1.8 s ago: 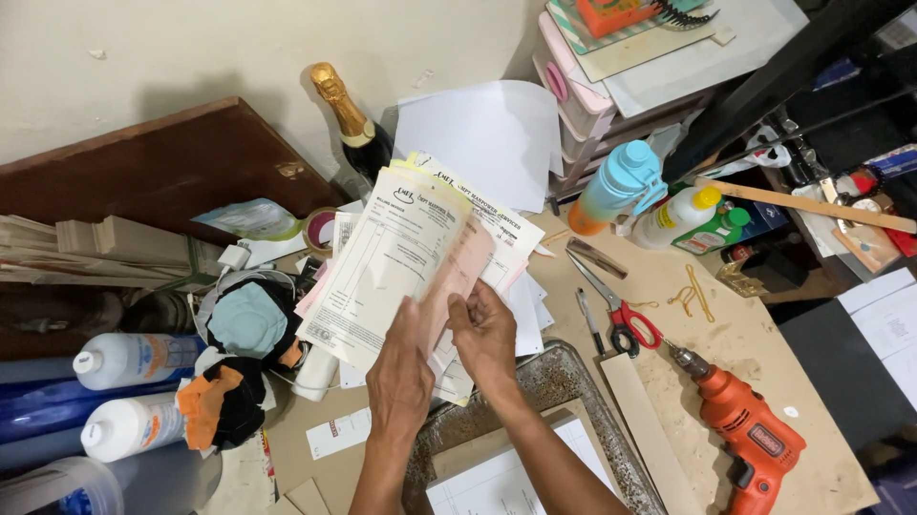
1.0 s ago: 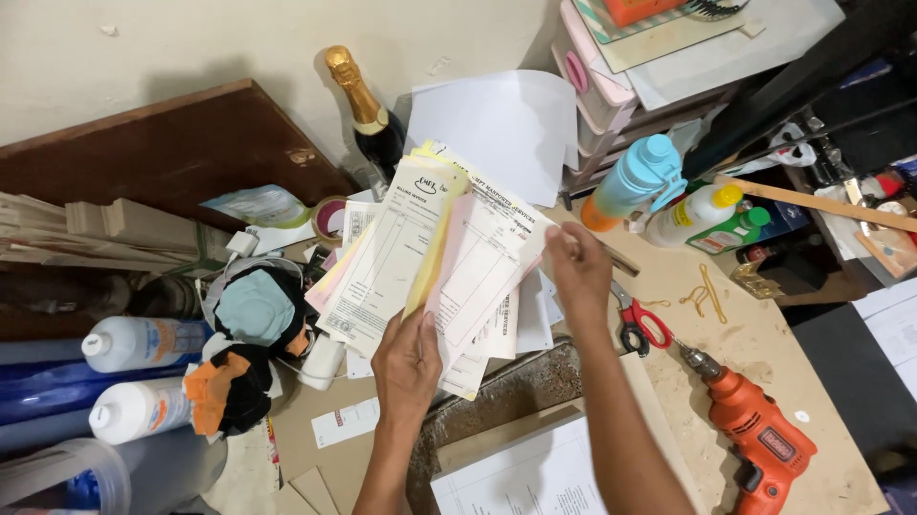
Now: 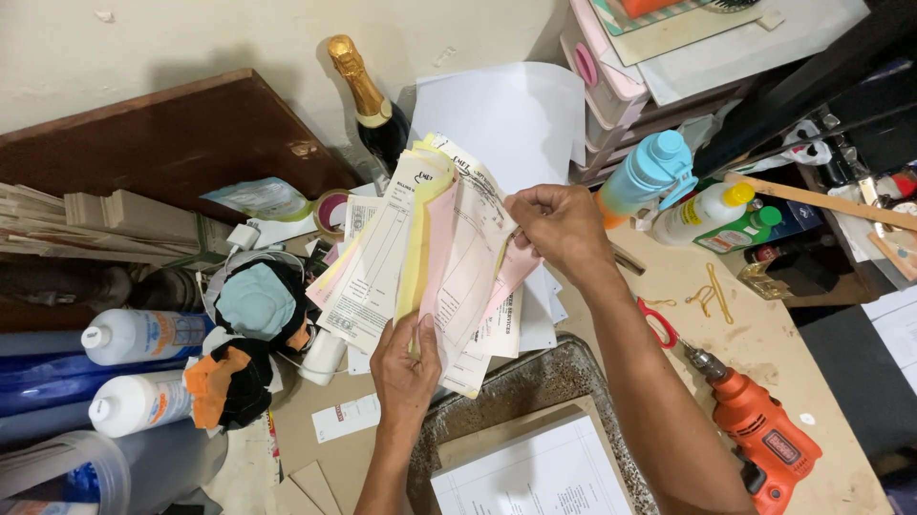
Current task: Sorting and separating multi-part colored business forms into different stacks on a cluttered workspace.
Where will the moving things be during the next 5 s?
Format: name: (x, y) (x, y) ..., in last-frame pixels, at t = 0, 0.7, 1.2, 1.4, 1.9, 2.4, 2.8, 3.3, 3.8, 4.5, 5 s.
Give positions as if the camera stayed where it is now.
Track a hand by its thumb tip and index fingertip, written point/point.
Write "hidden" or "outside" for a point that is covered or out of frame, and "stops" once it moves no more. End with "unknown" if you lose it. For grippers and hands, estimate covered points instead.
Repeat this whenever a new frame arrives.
stack of white, yellow and pink forms: (427, 257) (430, 259) (428, 257) (426, 255) (423, 258) (426, 258) (431, 258) (427, 262) (423, 261) (423, 263) (346, 238)
pink invoice sheet: (438, 255) (457, 256) (470, 268) (484, 264) (481, 267) (482, 268) (472, 260) (473, 263) (480, 268) (483, 269) (447, 269)
left hand: (429, 323)/(428, 312) (434, 326)/(431, 310) (459, 335)/(436, 305) (443, 331)/(431, 302) (432, 329)/(428, 304) (412, 329)/(418, 297) (408, 331)/(420, 301) (426, 340)/(421, 299) (403, 331)/(409, 297) (404, 342)/(421, 307) (345, 363)/(357, 317)
right hand: (508, 201)/(507, 212) (548, 230)/(541, 238) (481, 284)/(501, 251) (485, 289)/(489, 307) (491, 290)/(489, 303) (490, 291)/(491, 304) (446, 312)/(442, 300) (448, 307)/(444, 300) (486, 293)/(486, 317) (484, 295)/(509, 280) (484, 299)/(498, 286)

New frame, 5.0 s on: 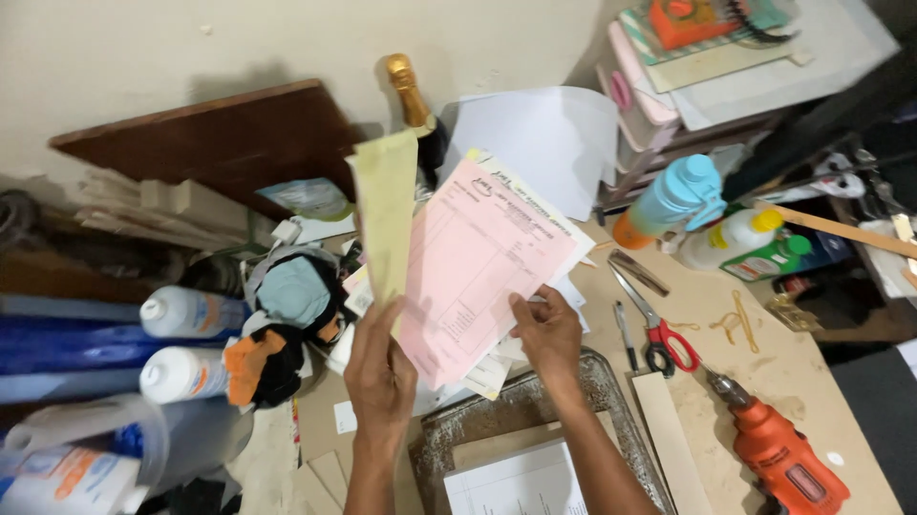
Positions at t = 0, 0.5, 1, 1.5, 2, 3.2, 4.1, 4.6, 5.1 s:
stack of white, yellow and pink forms: (393, 229) (348, 256) (369, 266) (439, 249) (456, 251) (457, 259) (464, 270) stops
pink invoice sheet: (479, 269) (464, 269) (464, 265) (474, 232) (473, 237) (608, 408) (597, 420) stops
left hand: (381, 344)/(397, 301) (371, 358)/(392, 309) (373, 348)/(383, 300) (466, 330)/(449, 299) (449, 315)/(447, 292) (440, 378)/(465, 355) (446, 392)/(479, 366) (493, 363)/(462, 310) (488, 358)/(464, 321)
right hand: (513, 299)/(526, 289) (511, 296)/(524, 288) (512, 296)/(534, 283) (472, 297)/(486, 272) (558, 373)/(550, 375) (663, 441)/(662, 460) (530, 319)/(525, 339) (527, 313)/(523, 325) (524, 310)/(525, 325)

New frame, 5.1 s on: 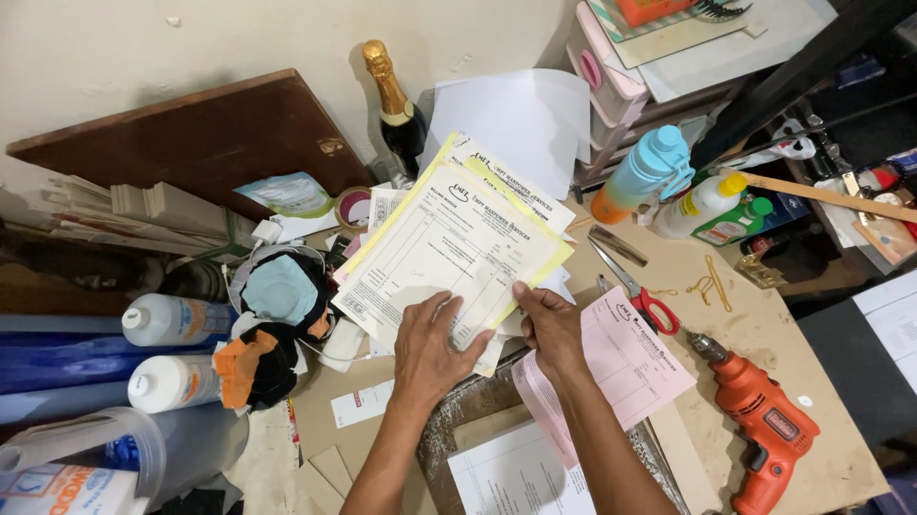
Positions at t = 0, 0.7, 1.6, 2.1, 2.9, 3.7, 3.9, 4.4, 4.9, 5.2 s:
left hand: (485, 334)/(458, 301) (478, 330)/(459, 310) (432, 328)/(448, 301) (470, 333)/(452, 308) (488, 328)/(455, 303) (434, 308)/(432, 296) (437, 308)/(437, 295) (448, 315)/(440, 292) (431, 325)/(427, 270) (439, 326)/(443, 286)
right hand: (515, 286)/(517, 301) (532, 300)/(527, 297) (530, 245)/(544, 240) (526, 248)/(542, 226) (514, 223)/(514, 226) (542, 244)/(544, 246) (545, 240)/(541, 247) (501, 206)/(495, 206) (546, 243)/(545, 241) (547, 239)/(540, 232)

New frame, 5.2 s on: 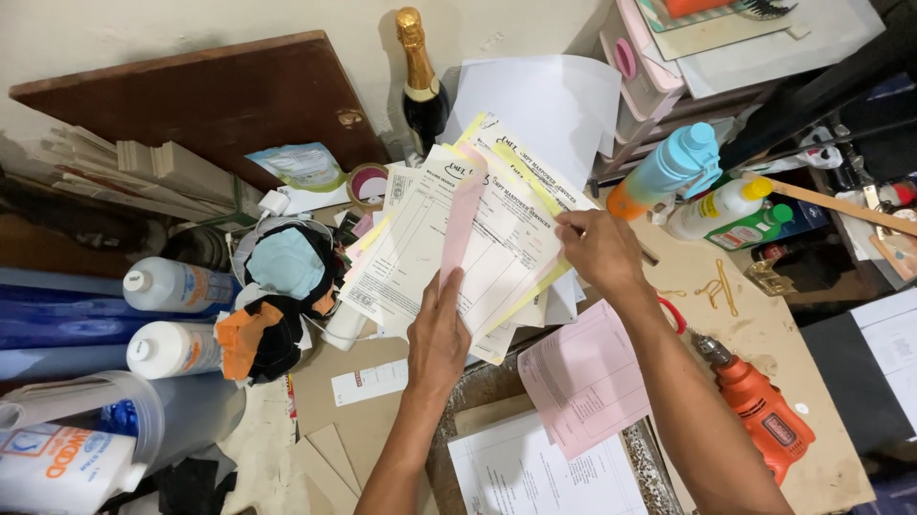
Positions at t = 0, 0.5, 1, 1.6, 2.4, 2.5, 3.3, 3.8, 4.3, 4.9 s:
left hand: (451, 313)/(458, 272) (462, 302)/(461, 287) (453, 291)/(454, 283) (460, 294)/(456, 282) (446, 299)/(428, 265) (445, 309)/(444, 259) (450, 318)/(456, 277) (460, 301)/(458, 282) (441, 310)/(434, 264) (467, 307)/(463, 282)
right hand: (567, 232)/(559, 224) (551, 192)/(538, 196) (566, 235)/(564, 236) (556, 224)/(550, 221) (580, 321)/(590, 325) (583, 260)/(584, 294) (555, 245)/(565, 246) (548, 210)/(547, 187) (568, 244)/(577, 241) (556, 207)/(544, 211)

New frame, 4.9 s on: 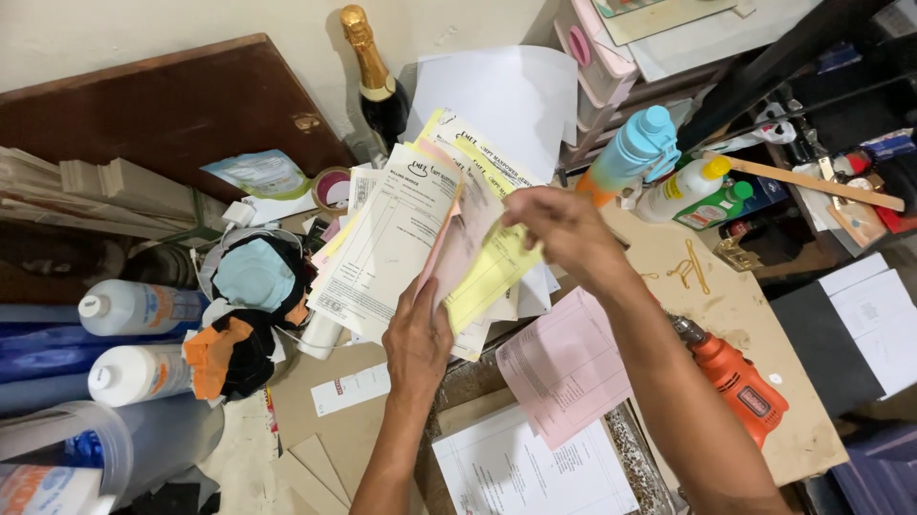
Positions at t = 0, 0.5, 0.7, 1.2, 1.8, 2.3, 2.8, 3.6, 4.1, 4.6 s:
left hand: (439, 308)/(433, 283) (459, 323)/(433, 287) (463, 328)/(433, 285) (470, 325)/(440, 283) (455, 331)/(460, 316) (462, 328)/(462, 317) (473, 322)/(464, 314) (470, 322)/(466, 313) (458, 323)/(459, 309) (426, 309)/(421, 285)
right hand: (516, 202)/(505, 207) (625, 368)/(622, 413) (614, 377)/(612, 392) (628, 382)/(634, 400) (625, 376)/(637, 403) (636, 375)/(629, 391) (640, 375)/(629, 393) (640, 376)/(630, 398) (641, 379)/(632, 387) (643, 379)/(631, 395)

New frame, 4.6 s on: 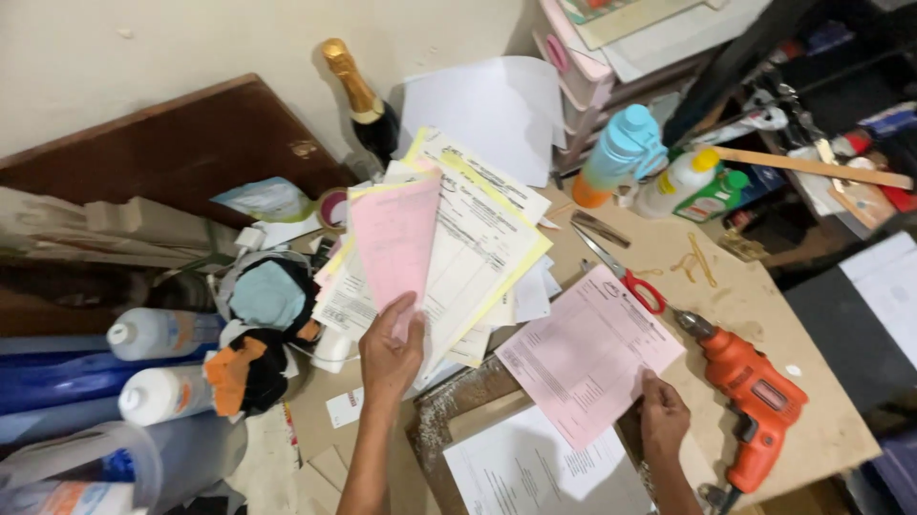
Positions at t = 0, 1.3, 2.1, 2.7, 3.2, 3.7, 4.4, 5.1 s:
stack of white, yellow and pink forms: (433, 257) (423, 250) (425, 253) (428, 256) (427, 254) (425, 253) (423, 248) (408, 252)
pink invoice sheet: (589, 355) (607, 348) (639, 353) (624, 355) (623, 347) (643, 345) (593, 360) (537, 310)
left hand: (419, 317)/(415, 294) (456, 323)/(422, 294) (461, 331)/(433, 299) (410, 312)/(411, 329) (420, 315)/(418, 292) (454, 331)/(430, 300) (439, 325)/(437, 305) (394, 311)/(410, 308)
right hand: (650, 375)/(639, 391) (668, 363)/(662, 387) (704, 372)/(700, 392) (687, 381)/(679, 384) (665, 368)/(666, 381) (690, 369)/(685, 373) (649, 373)/(644, 353) (587, 323)/(581, 326)

